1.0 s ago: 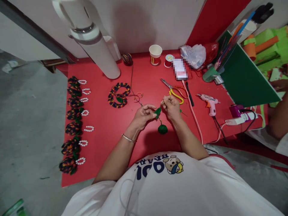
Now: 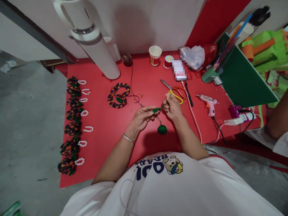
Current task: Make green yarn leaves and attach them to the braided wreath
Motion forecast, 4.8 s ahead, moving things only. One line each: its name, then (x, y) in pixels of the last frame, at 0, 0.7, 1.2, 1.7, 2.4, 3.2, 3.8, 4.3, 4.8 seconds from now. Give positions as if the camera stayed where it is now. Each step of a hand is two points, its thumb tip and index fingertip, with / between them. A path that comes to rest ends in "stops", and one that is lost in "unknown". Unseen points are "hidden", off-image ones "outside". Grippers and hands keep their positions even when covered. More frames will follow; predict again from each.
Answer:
green yarn leaf: (157, 110) (150, 107) (146, 105) (146, 106) (146, 107) (149, 108) (149, 114) (149, 114) (151, 109)
thin metal needle: hidden (160, 94) hidden hidden hidden (164, 94) (161, 99) (158, 103) (161, 99)
left hand: (155, 114)/(156, 108) (150, 104)/(147, 105) (149, 104)/(145, 104) (149, 104)/(146, 104) (149, 104)/(145, 105) (151, 106)/(150, 108) (152, 106)/(150, 110) (152, 106)/(150, 107) (155, 111)/(149, 106)
right hand: (166, 90)/(167, 96) (157, 99)/(157, 100) (160, 96)/(161, 99) (159, 97)/(159, 100) (157, 97)/(158, 102) (151, 107)/(153, 100) (153, 108)/(152, 102) (151, 108)/(151, 104) (158, 101)/(159, 98)

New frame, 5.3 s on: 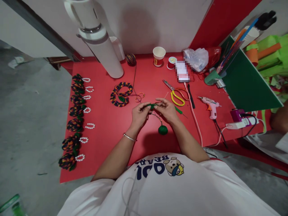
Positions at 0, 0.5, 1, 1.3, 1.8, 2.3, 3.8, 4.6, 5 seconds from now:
right hand: (153, 107)/(155, 100) (153, 108)/(155, 102) (153, 108)/(154, 105) (157, 102)/(160, 97) (154, 107)/(151, 100) (155, 107)/(152, 100) (156, 109)/(153, 111) (155, 107)/(152, 104) (155, 107)/(152, 103)

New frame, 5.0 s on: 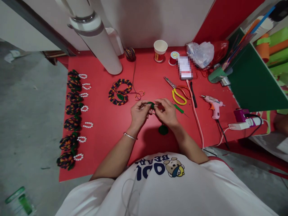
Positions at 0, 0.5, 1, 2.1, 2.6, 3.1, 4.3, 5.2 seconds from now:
left hand: (152, 104)/(149, 103) (151, 103)/(149, 103) (152, 104)/(148, 103) (151, 103)/(148, 103) (152, 104)/(150, 103) (147, 99)/(147, 107) (152, 107)/(153, 104) (151, 106)/(151, 104)
right hand: (156, 106)/(153, 101) (155, 107)/(153, 109) (155, 107)/(152, 109) (175, 93)/(176, 88) (153, 106)/(151, 105) (152, 107)/(151, 103) (153, 106)/(152, 108) (154, 105)/(153, 105)

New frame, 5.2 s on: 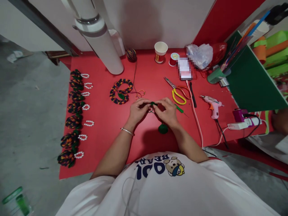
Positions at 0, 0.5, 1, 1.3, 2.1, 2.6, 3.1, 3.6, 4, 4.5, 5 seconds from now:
left hand: (152, 105)/(151, 103) (152, 105)/(150, 99) (151, 105)/(149, 99) (152, 105)/(149, 99) (151, 104)/(148, 99) (152, 105)/(150, 100) (152, 106)/(150, 100) (152, 106)/(150, 100) (151, 104)/(150, 100) (151, 104)/(149, 99) (150, 102)/(147, 98)
right hand: (155, 104)/(154, 104) (154, 105)/(154, 106) (157, 106)/(155, 107) (154, 105)/(154, 105) (164, 100)/(162, 103) (154, 105)/(153, 106) (156, 106)/(154, 108) (156, 106)/(154, 108) (174, 97)/(171, 96) (199, 96)/(195, 99) (151, 107)/(150, 107)

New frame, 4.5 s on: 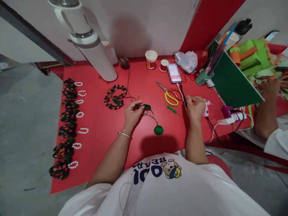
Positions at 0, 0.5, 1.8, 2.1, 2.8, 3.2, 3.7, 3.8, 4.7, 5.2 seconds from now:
left hand: (145, 107)/(142, 102) (144, 105)/(141, 102) (146, 107)/(144, 106) (144, 103)/(144, 106) (144, 104)/(143, 106) (141, 102)/(145, 106) (144, 108)/(144, 103) (145, 107)/(144, 106) (147, 110)/(147, 107) (148, 108)/(147, 109)
right hand: (189, 97)/(186, 99) (146, 110)/(144, 110) (144, 110)/(146, 117) (145, 113)/(144, 115) (144, 115)/(147, 120) (144, 111)/(145, 117) (146, 110)/(145, 115) (146, 109)/(145, 114) (148, 108)/(148, 109) (148, 111)/(147, 102)

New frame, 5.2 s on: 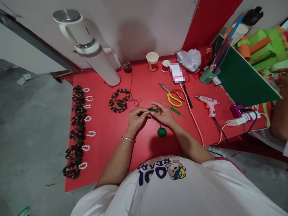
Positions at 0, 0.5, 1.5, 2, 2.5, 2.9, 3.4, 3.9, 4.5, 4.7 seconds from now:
left hand: (150, 111)/(149, 112) (152, 111)/(149, 110) (151, 110)/(149, 109) (152, 111)/(151, 112) (155, 114)/(151, 111) (155, 115)/(151, 110) (154, 113)/(150, 110) (153, 113)/(150, 109) (154, 114)/(153, 111) (151, 117)/(153, 109)
right hand: (150, 114)/(149, 105) (151, 109)/(150, 110) (152, 110)/(150, 108) (151, 111)/(150, 110) (153, 108)/(154, 114) (154, 105)/(155, 113) (153, 111)/(153, 110) (154, 109)/(154, 111) (152, 110)/(152, 112) (153, 109)/(152, 109)

